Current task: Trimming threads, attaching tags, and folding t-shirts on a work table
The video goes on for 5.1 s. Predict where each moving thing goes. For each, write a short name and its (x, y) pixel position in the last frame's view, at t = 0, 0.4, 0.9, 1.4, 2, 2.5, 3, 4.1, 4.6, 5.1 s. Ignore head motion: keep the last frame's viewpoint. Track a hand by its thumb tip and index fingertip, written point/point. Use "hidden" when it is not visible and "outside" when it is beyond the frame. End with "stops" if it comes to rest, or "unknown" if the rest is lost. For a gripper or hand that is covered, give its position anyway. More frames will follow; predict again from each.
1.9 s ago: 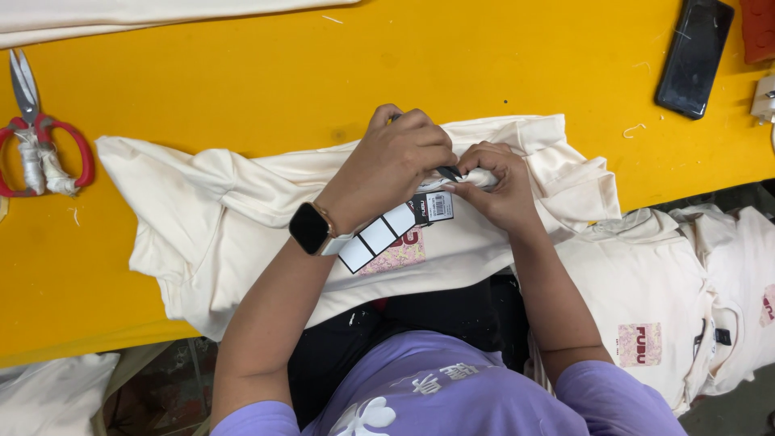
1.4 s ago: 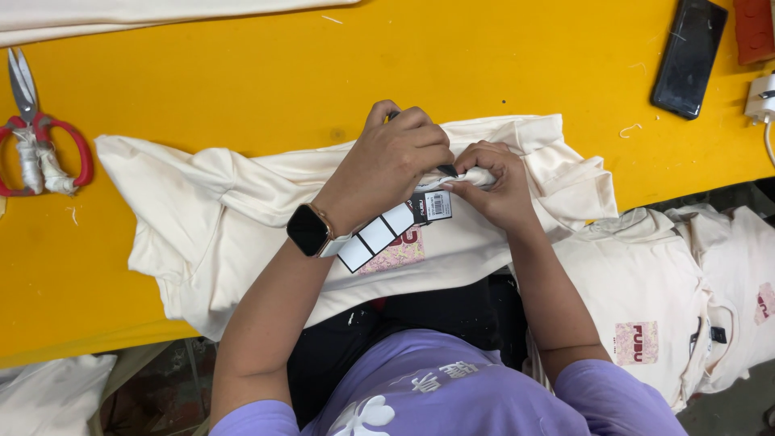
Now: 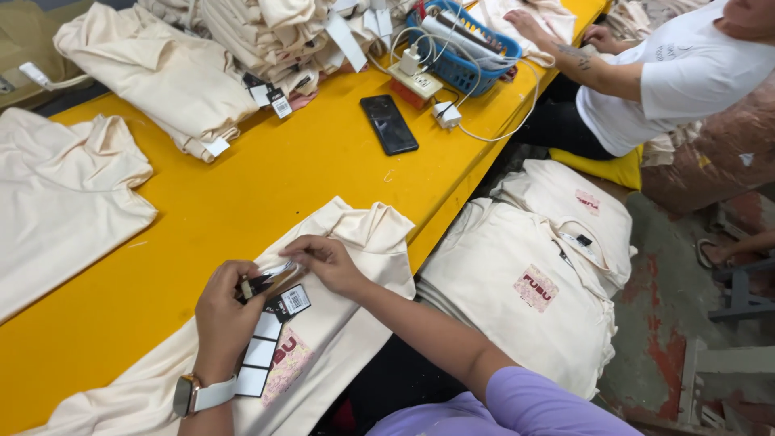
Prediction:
cream FUBU t-shirt with hang tags: (272, 333) (240, 373) (240, 371) (242, 372) (240, 368) (238, 365) (239, 376) (255, 379) (248, 391) (266, 361)
black thread snips: (266, 281) (260, 288) (273, 293) (267, 292) (261, 283) (263, 283) (119, 287) outside stops
left hand: (258, 299)/(257, 278) (253, 302)/(249, 277) (258, 282)/(262, 280) (250, 277)/(248, 276) (259, 291)/(253, 278) (260, 289)/(256, 280) (116, 306)/(96, 286) (314, 337)/(317, 322) (341, 419)/(339, 395) (298, 404)/(293, 371)
right hand: (294, 257)/(284, 257) (282, 276)/(274, 262) (280, 276)/(284, 274) (274, 283)/(283, 283) (274, 285)/(279, 283) (275, 286)/(279, 284) (290, 280)/(274, 281) (317, 298)/(320, 285) (342, 295)/(339, 286) (357, 271)/(355, 262)

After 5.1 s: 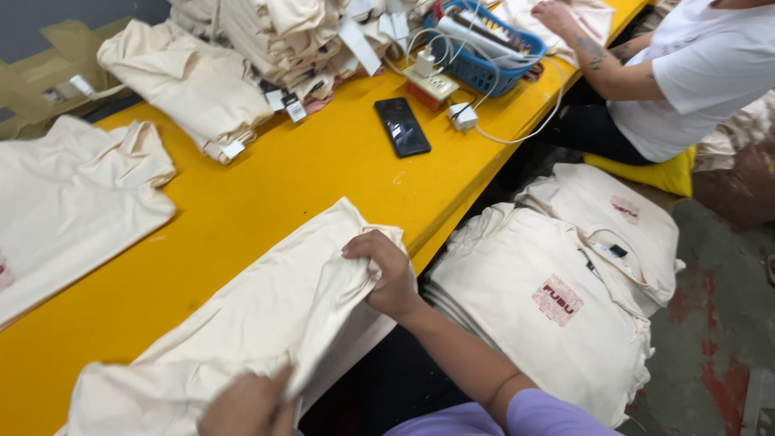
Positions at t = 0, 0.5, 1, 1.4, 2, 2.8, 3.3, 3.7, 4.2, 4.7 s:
cream FUBU t-shirt with hang tags: (260, 345) (261, 355) (253, 364) (245, 371) (249, 368) (270, 348) (283, 314) (294, 291) (293, 295) (289, 296)
left hand: (292, 390)/(290, 359) (212, 258)/(224, 275) (233, 260)/(230, 252) (246, 301)/(256, 288) (262, 306)/(243, 263) (232, 283)/(248, 266) (264, 188)/(251, 176) (272, 190)/(234, 169) (286, 190)/(253, 159) (358, 212)/(315, 183)
right hand: (349, 265)/(350, 256) (358, 301)/(352, 321) (336, 303)/(324, 304) (332, 309)/(322, 304) (346, 265)/(326, 268) (431, 302)/(439, 293) (421, 147)/(424, 154) (417, 153)/(420, 153) (408, 149)/(409, 149) (410, 152)/(416, 151)

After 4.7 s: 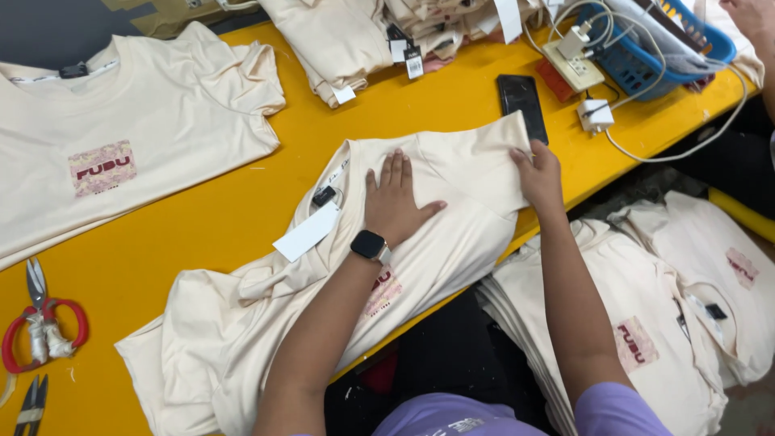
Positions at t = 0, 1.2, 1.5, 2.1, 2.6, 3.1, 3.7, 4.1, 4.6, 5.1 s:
cream FUBU t-shirt with hang tags: (351, 266) (326, 289) (317, 291) (311, 303) (312, 297) (301, 308) (300, 307) (296, 304) (300, 308) (303, 308)
left hand: (446, 205)/(408, 161) (293, 235)/(287, 220) (363, 294)/(367, 285) (439, 356)/(432, 339) (376, 318)/(375, 313) (305, 312)/(307, 271) (298, 314)/(305, 274) (296, 325)/(297, 278) (350, 342)/(346, 314) (353, 315)/(348, 299)
right hand: (515, 151)/(520, 150) (423, 239)/(413, 231) (386, 300)/(387, 290) (410, 342)/(426, 334) (484, 286)/(475, 280) (484, 261)/(475, 260) (493, 263)/(478, 260) (500, 261)/(469, 253) (499, 264)/(492, 299) (471, 314)/(415, 275)

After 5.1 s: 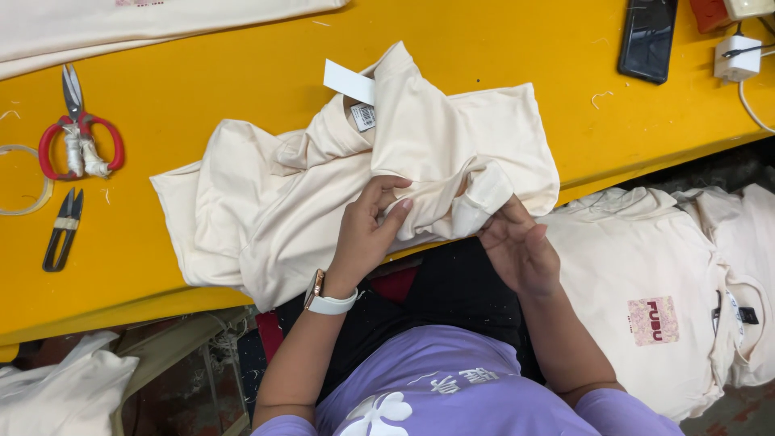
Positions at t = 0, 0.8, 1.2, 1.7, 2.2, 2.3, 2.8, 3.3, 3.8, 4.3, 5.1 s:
cream FUBU t-shirt with hang tags: (357, 182) (361, 179) (362, 180) (358, 182) (412, 169) (421, 165) (396, 153) (403, 168) (418, 164) (414, 167) (435, 164)
left hand: (406, 204)/(405, 186) (407, 216)/(411, 192) (409, 220)/(415, 194) (402, 226)/(405, 194) (241, 143)/(239, 114) (254, 144)/(244, 122) (182, 130)/(172, 125) (269, 154)/(248, 101) (356, 113)/(357, 96) (387, 238)/(380, 197) (301, 231)/(297, 199)
right hand: (546, 229)/(488, 176) (552, 235)/(497, 167) (555, 243)/(503, 169) (510, 224)/(514, 197) (541, 94)/(582, 81) (402, 102)/(418, 73) (295, 59)/outside (326, 88)/(316, 52) (389, 244)/(374, 236) (399, 223)/(391, 224) (495, 178)/(474, 169)

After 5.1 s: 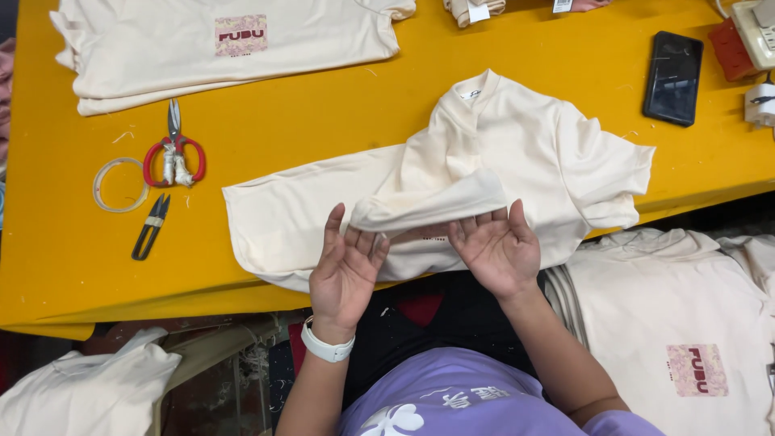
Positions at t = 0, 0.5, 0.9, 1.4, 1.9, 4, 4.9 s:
cream FUBU t-shirt with hang tags: (460, 188) (451, 189) (453, 187) (449, 194) (452, 190) (411, 184) (400, 297)
left hand: (340, 239)/(339, 212) (338, 237)/(336, 200) (353, 242)/(356, 211) (364, 250)/(372, 229) (344, 247)/(349, 205) unknown
right hand: (516, 205)/(496, 194) (527, 202)/(500, 187) (529, 201)/(498, 192) (562, 201)/(525, 217) (537, 182)/(484, 166) (562, 249)/(555, 247) outside

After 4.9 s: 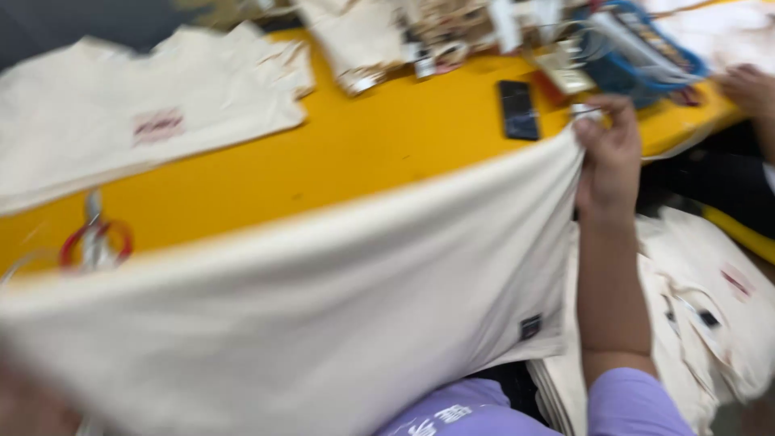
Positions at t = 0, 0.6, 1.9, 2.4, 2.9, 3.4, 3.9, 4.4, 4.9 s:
cream FUBU t-shirt with hang tags: (339, 315) (330, 168) (333, 160) (333, 164) (318, 188) (327, 214) (335, 189) (334, 193) (330, 187)
right hand: (579, 125)/(596, 104) (351, 250)/(351, 253) (299, 208)/(290, 185) (341, 230)/(343, 222) (487, 194)/(485, 171) (526, 240)/(513, 234) (537, 196)/(521, 180) (544, 189)/(525, 174) (568, 185)/(547, 171)

